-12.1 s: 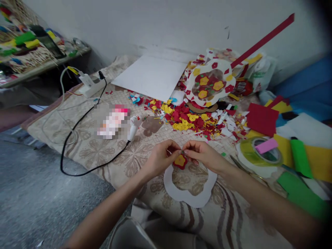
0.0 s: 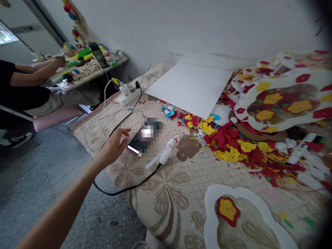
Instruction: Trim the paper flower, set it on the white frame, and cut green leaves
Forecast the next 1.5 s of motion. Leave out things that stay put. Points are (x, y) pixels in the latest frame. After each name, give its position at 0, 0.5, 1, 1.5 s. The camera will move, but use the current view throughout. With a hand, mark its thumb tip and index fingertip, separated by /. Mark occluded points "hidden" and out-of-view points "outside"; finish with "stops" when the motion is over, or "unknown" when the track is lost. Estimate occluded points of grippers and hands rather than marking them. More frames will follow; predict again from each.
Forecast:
left hand: (127, 140)/(129, 136) (130, 154)/(129, 147) (199, 225)/(204, 222) outside

